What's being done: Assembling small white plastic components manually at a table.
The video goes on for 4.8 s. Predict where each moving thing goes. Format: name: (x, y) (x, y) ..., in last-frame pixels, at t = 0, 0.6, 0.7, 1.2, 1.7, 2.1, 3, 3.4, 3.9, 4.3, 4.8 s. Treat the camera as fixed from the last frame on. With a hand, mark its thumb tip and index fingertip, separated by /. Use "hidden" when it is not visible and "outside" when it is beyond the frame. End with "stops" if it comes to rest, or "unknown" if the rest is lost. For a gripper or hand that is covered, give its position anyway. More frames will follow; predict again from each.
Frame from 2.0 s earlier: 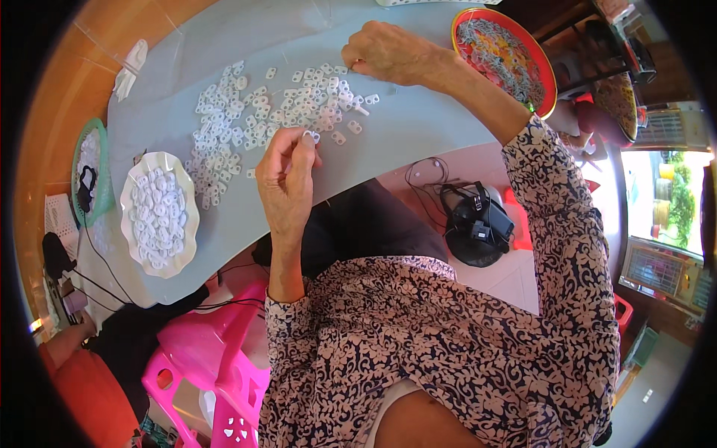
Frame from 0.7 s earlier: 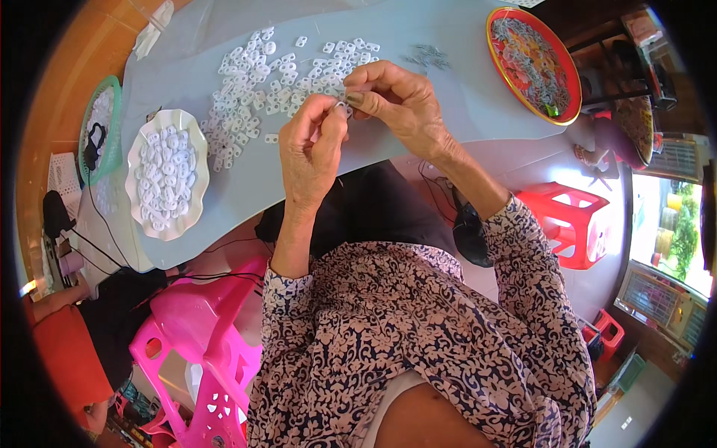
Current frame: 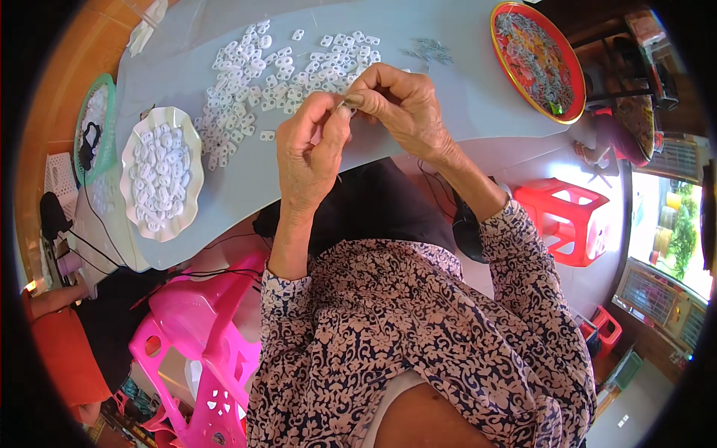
small white two-hole plastic insert: (344, 104) (343, 105) (342, 107) (343, 106) (339, 100) (352, 85) (407, 61) (423, 74) (406, 79) (390, 88) (359, 107)
left hand: (346, 108)/(345, 115) (342, 111)/(342, 114) (345, 113)/(342, 115) (340, 110)/(342, 113) (340, 108)/(345, 107) (283, 53)/(282, 49) (360, 93)/(365, 81) (360, 74)/(367, 64) (348, 69)/(358, 59) (380, 103)/(375, 97) (328, 118)/(323, 112)
right hand: (350, 96)/(350, 101) (349, 94)/(350, 104) (347, 95)/(351, 104) (354, 91)/(354, 97) (348, 96)/(346, 96) (361, 85)/(355, 85) (417, 61)/(399, 51) (427, 72)/(412, 66) (413, 80)/(401, 74) (396, 89)/(390, 84) (367, 105)/(361, 101)

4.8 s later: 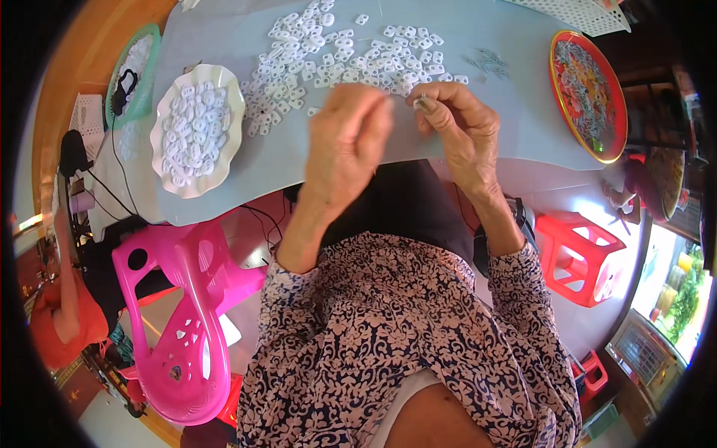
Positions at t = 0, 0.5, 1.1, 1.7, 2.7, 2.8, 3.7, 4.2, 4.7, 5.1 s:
small white two-hole plastic insert: (416, 102) (418, 105) (415, 110) (417, 113) (398, 139) (397, 141) (399, 72) (406, 77) (398, 78) (400, 79)
white oval plastic cord-lock shell: hidden hidden hidden hidden hidden hidden (370, 56) (389, 68) stops
left hand: (382, 107)/(378, 99) (315, 116)/(319, 103) (320, 71)/(308, 50) (345, 83)/(342, 59) (323, 44)/(326, 37) (328, 38)/(329, 30) (360, 56)/(373, 60) (379, 74)/(382, 69) (387, 75)/(386, 67) (374, 68)/(378, 57)
right hand: (424, 102)/(418, 97) (424, 107)/(417, 99) (422, 115)/(415, 103) (423, 115)/(416, 106) (402, 142)/(400, 134) (399, 145)/(398, 136) (409, 81)/(399, 70) (412, 81)/(409, 60) (405, 84)/(397, 71) (403, 88)/(401, 62)

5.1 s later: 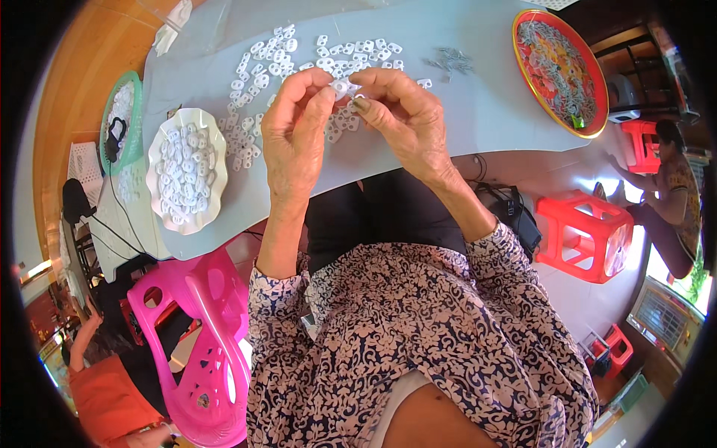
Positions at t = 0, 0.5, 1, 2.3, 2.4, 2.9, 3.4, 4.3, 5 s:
white oval plastic cord-lock shell: (341, 86) (350, 88) (352, 91) (351, 110) (350, 110) (348, 120) (352, 118) (356, 118) (359, 128)
left hand: (328, 91)/(331, 80) (338, 88)/(337, 82) (346, 93)/(346, 106) (338, 109)/(341, 120) (338, 111)/(340, 121) (334, 118)/(337, 130) (342, 119)/(341, 127) (346, 117)/(345, 130) (347, 122)/(343, 133)
right hand: (359, 104)/(354, 80) (364, 104)/(356, 79) (363, 102)/(357, 80) (356, 123)/(351, 100) (356, 124)/(352, 100) (354, 137)/(344, 108) (358, 134)/(344, 111) (356, 139)/(350, 110) (354, 141)/(359, 118)

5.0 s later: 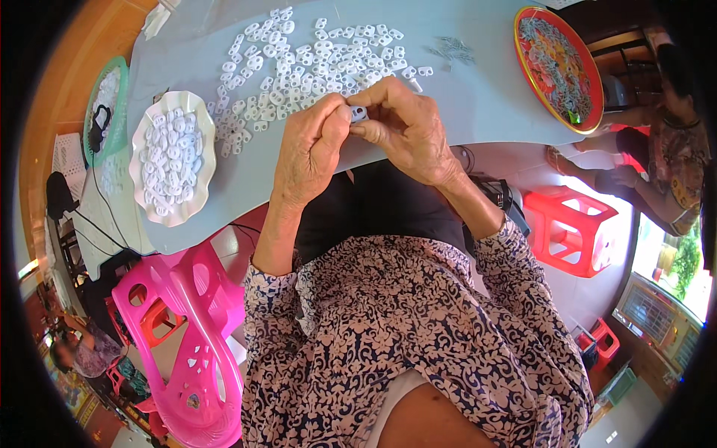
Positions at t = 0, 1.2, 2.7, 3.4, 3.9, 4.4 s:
left hand: (347, 107)/(341, 119) (350, 114)/(351, 112) (335, 121)/(340, 119) (340, 128)/(340, 125) (338, 127)/(338, 123) (270, 97)/(275, 93)
right hand: (353, 127)/(359, 103) (363, 111)/(358, 104) (294, 27)/(279, 24) (295, 47)/(296, 40) (278, 51)/(275, 46) (291, 85)/(293, 82)

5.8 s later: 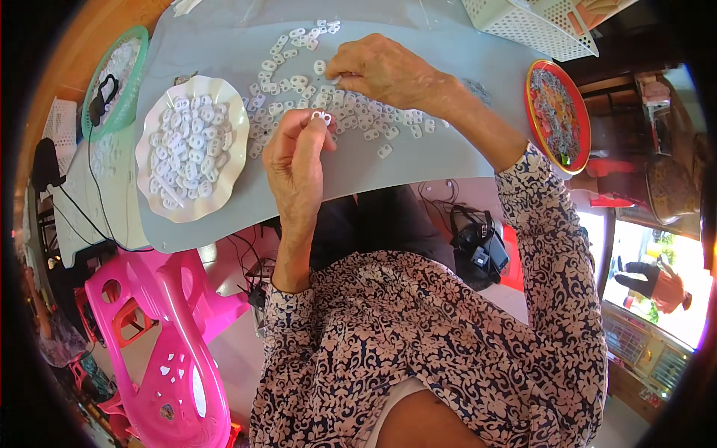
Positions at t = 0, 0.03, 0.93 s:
right hand: (342, 79)/(334, 73) (342, 80)/(334, 74) (328, 36)/(322, 31)

